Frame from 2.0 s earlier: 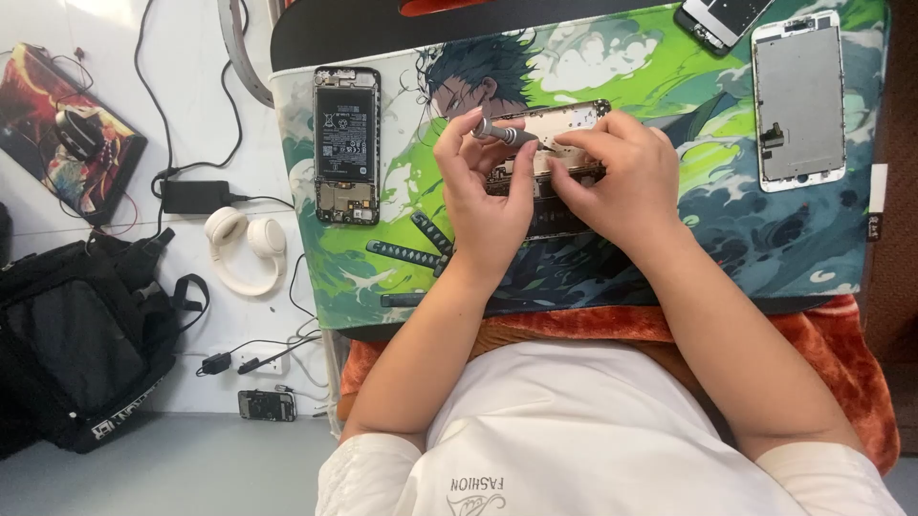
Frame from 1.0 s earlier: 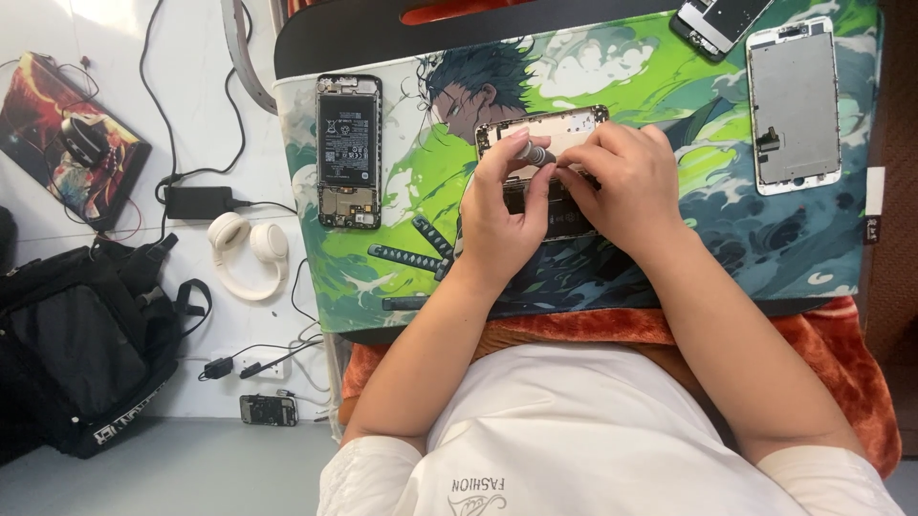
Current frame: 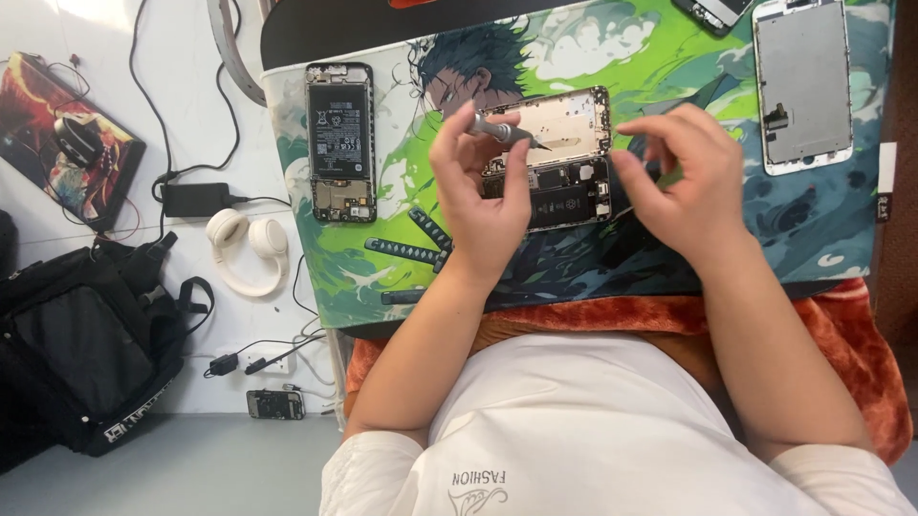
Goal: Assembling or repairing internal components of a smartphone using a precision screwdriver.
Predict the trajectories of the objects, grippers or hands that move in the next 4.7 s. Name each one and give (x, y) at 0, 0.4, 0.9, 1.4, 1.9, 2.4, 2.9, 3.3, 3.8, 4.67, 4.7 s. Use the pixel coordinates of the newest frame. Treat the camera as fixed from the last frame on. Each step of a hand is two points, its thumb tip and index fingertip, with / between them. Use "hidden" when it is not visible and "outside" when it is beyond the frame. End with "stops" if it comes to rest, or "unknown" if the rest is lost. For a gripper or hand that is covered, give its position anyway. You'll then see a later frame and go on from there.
gray precision screwdriver: (505, 133) (531, 146) (551, 153) (556, 157) hidden hidden hidden (501, 115) (511, 113) (560, 144) (559, 144)
left hand: (523, 146)/(475, 107) (546, 164)/(520, 131) (557, 168)/(550, 138) (555, 170)/(559, 142) (588, 169)/(579, 161) (573, 156)/(570, 171) (587, 165)/(579, 124) (518, 134)/(476, 89) (528, 132)/(495, 89) (582, 160)/(536, 106) (583, 162)/(538, 107)
right hand: (611, 149)/(619, 131) (585, 231)/(613, 175) (583, 221)/(614, 176) (583, 221)/(614, 176) (582, 218)/(616, 178) (583, 219)/(614, 178) (589, 215)/(613, 174) (585, 222)/(614, 177) (590, 214)/(614, 175) (603, 177)/(608, 172) (604, 177)/(609, 172)

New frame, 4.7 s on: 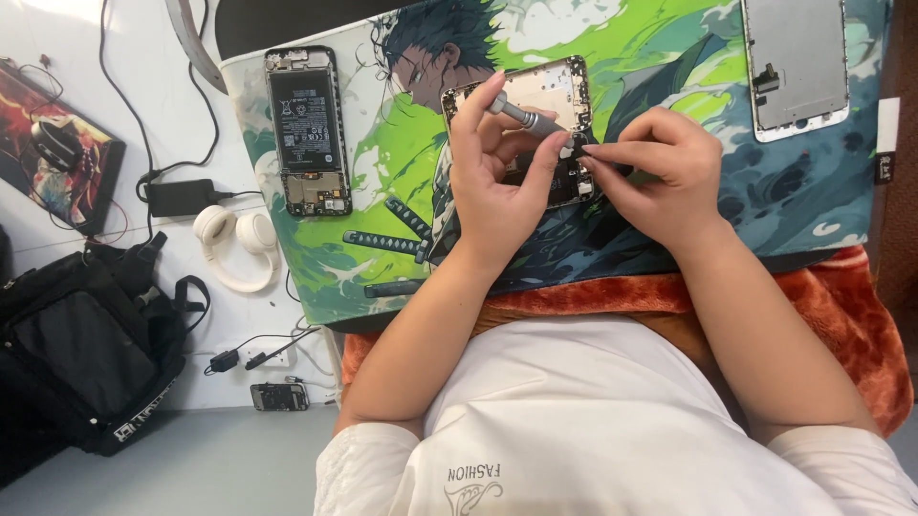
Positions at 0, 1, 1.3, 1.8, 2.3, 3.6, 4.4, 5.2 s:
gray precision screwdriver: (532, 122) (546, 133) (522, 136) (543, 141) hidden hidden (504, 99) (529, 110)
left hand: (559, 139)/(505, 83) (568, 151)/(525, 103) (538, 150)/(516, 110) (553, 154)/(543, 116) (593, 169)/(580, 150) (565, 151)/(573, 142) (514, 116)/(486, 76) (547, 129)/(514, 84)
right hand: (585, 154)/(590, 148) (587, 151)/(591, 146) (584, 199)/(599, 140) (572, 206)/(602, 158) (572, 193)/(600, 162) (578, 193)/(599, 159) (577, 196)/(601, 157) (584, 156)/(596, 131)

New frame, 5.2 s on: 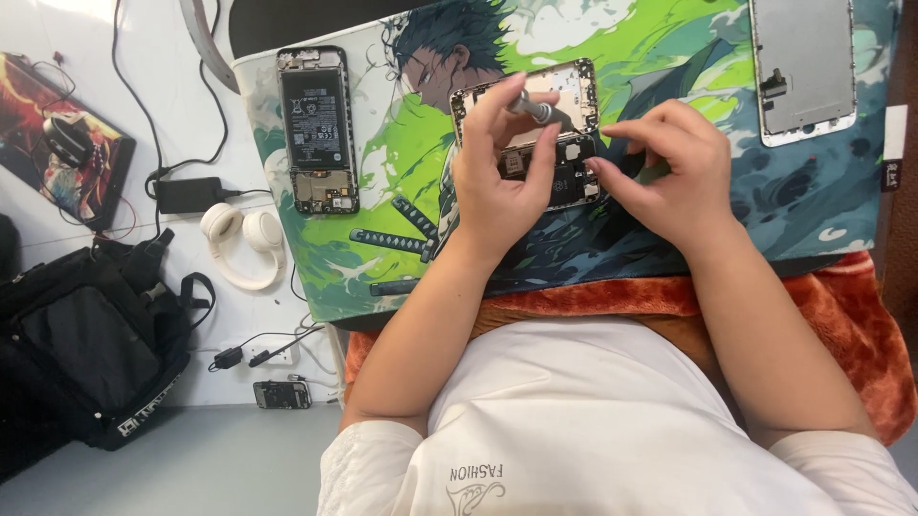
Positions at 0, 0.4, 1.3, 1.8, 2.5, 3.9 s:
gray precision screwdriver: (538, 110) (571, 132) (576, 143) (509, 118) (530, 137) hidden
left hand: (555, 129)/(523, 84) (582, 145)/(559, 96) (590, 154)/(576, 114) (521, 133)/(487, 92) (543, 152)/(527, 115) (617, 184)/(613, 168)
right hand: (591, 157)/(603, 132) (596, 151)/(595, 149) (597, 161)/(599, 140) (637, 141)/(628, 164) (583, 203)/(607, 159) (598, 193)/(609, 161)

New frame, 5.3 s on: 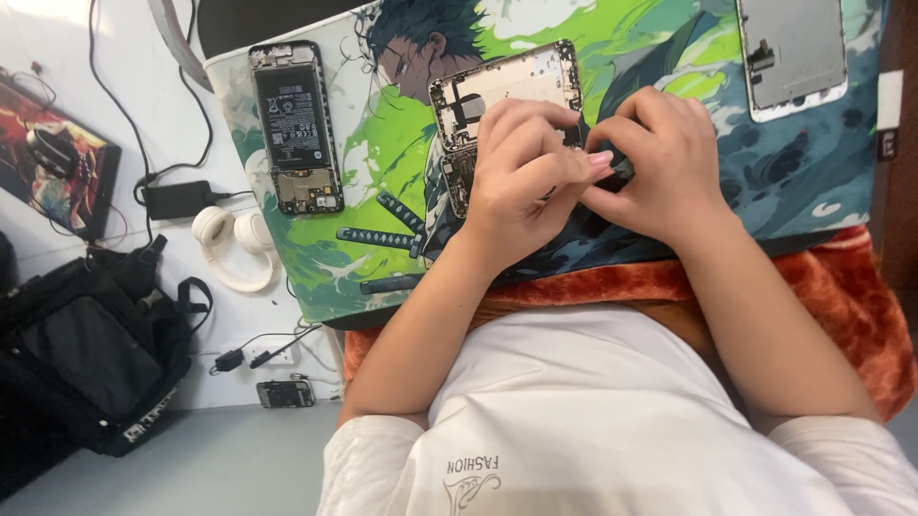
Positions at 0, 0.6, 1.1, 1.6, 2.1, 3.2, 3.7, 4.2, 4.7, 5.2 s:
gray precision screwdriver: hidden (494, 110) (458, 91) (493, 88) (510, 104) (551, 130) (551, 131) (553, 131) (546, 130) (477, 135)
left hand: (598, 159)/(593, 172) (508, 125)/(470, 78) (476, 107)/(430, 66) (512, 109)/(476, 65) (530, 121)/(489, 80) (564, 142)/(540, 97) (563, 144)/(542, 99) (564, 142)/(540, 97) (559, 141)/(531, 97) (493, 147)/(470, 115)
right hand: (585, 159)/(594, 154) (570, 175)/(593, 156) (567, 177)/(595, 151) (572, 172)/(594, 151) (574, 148)/(584, 130) (584, 140)/(583, 140) (581, 145)/(582, 140) (586, 146)/(588, 143) (586, 146)/(587, 145) (568, 204)/(591, 154)

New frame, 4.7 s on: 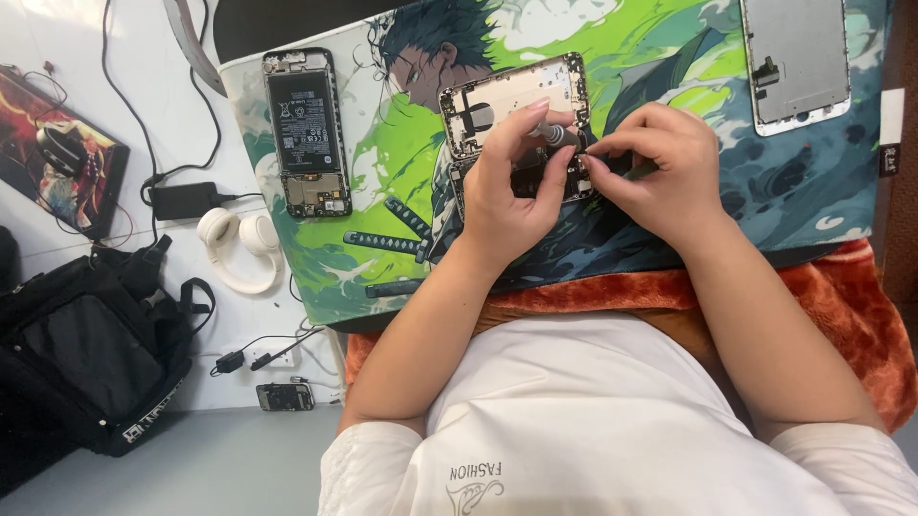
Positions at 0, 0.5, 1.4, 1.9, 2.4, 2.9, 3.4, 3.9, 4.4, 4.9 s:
gray precision screwdriver: (554, 135) (486, 139) hidden hidden hidden (482, 117) (481, 93) (513, 119) (539, 133) (545, 137)
left hand: (567, 146)/(540, 102) (500, 150)/(479, 119) (522, 154)/(516, 134) (523, 142)/(512, 152) (520, 155)/(516, 145) (497, 135)/(466, 88) (492, 110)/(459, 68) (537, 136)/(480, 91) (558, 153)/(510, 111) (562, 156)/(520, 116)
right hand: (592, 151)/(593, 151) (573, 208)/(597, 159) (574, 202)/(601, 170) (574, 202)/(601, 171) (574, 201)/(601, 171) (573, 202)/(600, 170) (579, 201)/(601, 171) (579, 152)/(587, 137) (585, 148)/(595, 144) (587, 148)/(595, 145)

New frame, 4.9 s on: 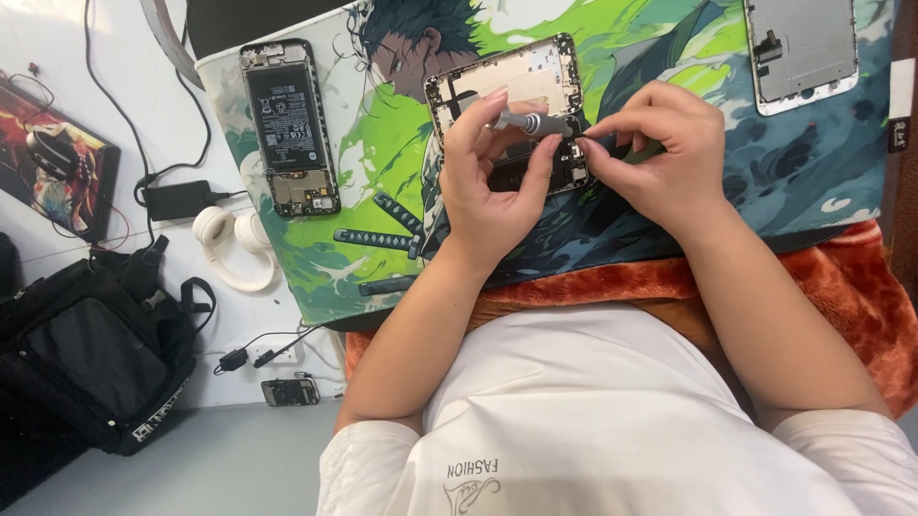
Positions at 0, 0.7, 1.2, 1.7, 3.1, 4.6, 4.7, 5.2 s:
gray precision screwdriver: (534, 123) (535, 124) (564, 147) (566, 143) (569, 134) (514, 111) (519, 115) (523, 114)
left hand: (553, 143)/(506, 102) (551, 142)/(505, 101) (571, 162)/(563, 126) (573, 157)/(569, 122) (576, 148)/(578, 108) (534, 125)/(474, 73) (539, 128)/(479, 77) (544, 130)/(488, 80)
right hand: (581, 133)/(589, 129) (579, 136)/(586, 129) (570, 194)/(603, 144) (571, 179)/(600, 149) (570, 181)/(597, 148) (578, 146)/(588, 140) stops

